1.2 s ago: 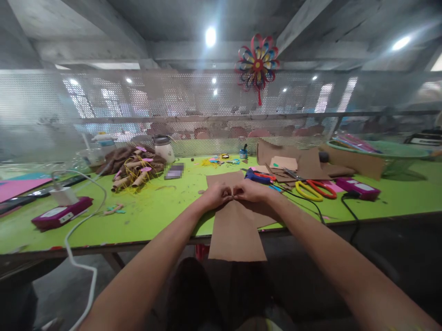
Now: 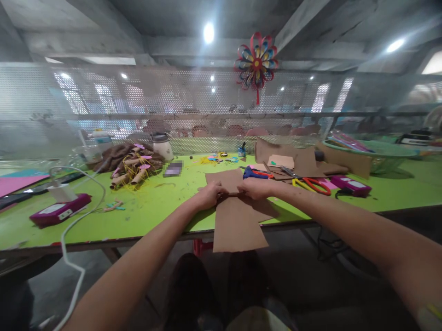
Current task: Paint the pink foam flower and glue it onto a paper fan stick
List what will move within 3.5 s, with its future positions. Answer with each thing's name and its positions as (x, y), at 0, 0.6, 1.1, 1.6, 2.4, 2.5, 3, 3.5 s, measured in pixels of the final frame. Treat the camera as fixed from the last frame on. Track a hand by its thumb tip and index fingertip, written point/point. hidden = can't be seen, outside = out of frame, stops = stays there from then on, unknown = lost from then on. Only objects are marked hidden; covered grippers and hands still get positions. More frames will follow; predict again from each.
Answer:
left hand: (222, 195)/(229, 196) (226, 198)/(229, 199) (225, 185)/(218, 192) (224, 190)/(222, 194) (228, 191)/(228, 194) (227, 191)/(228, 194) (228, 189)/(230, 192) (228, 188)/(221, 195)
right hand: (247, 195)/(244, 196) (243, 197)/(242, 198) (237, 188)/(237, 189) (235, 186)/(227, 184) (230, 189)/(232, 189) (229, 190)/(231, 189) (229, 187)/(231, 188) (231, 186)/(232, 188)

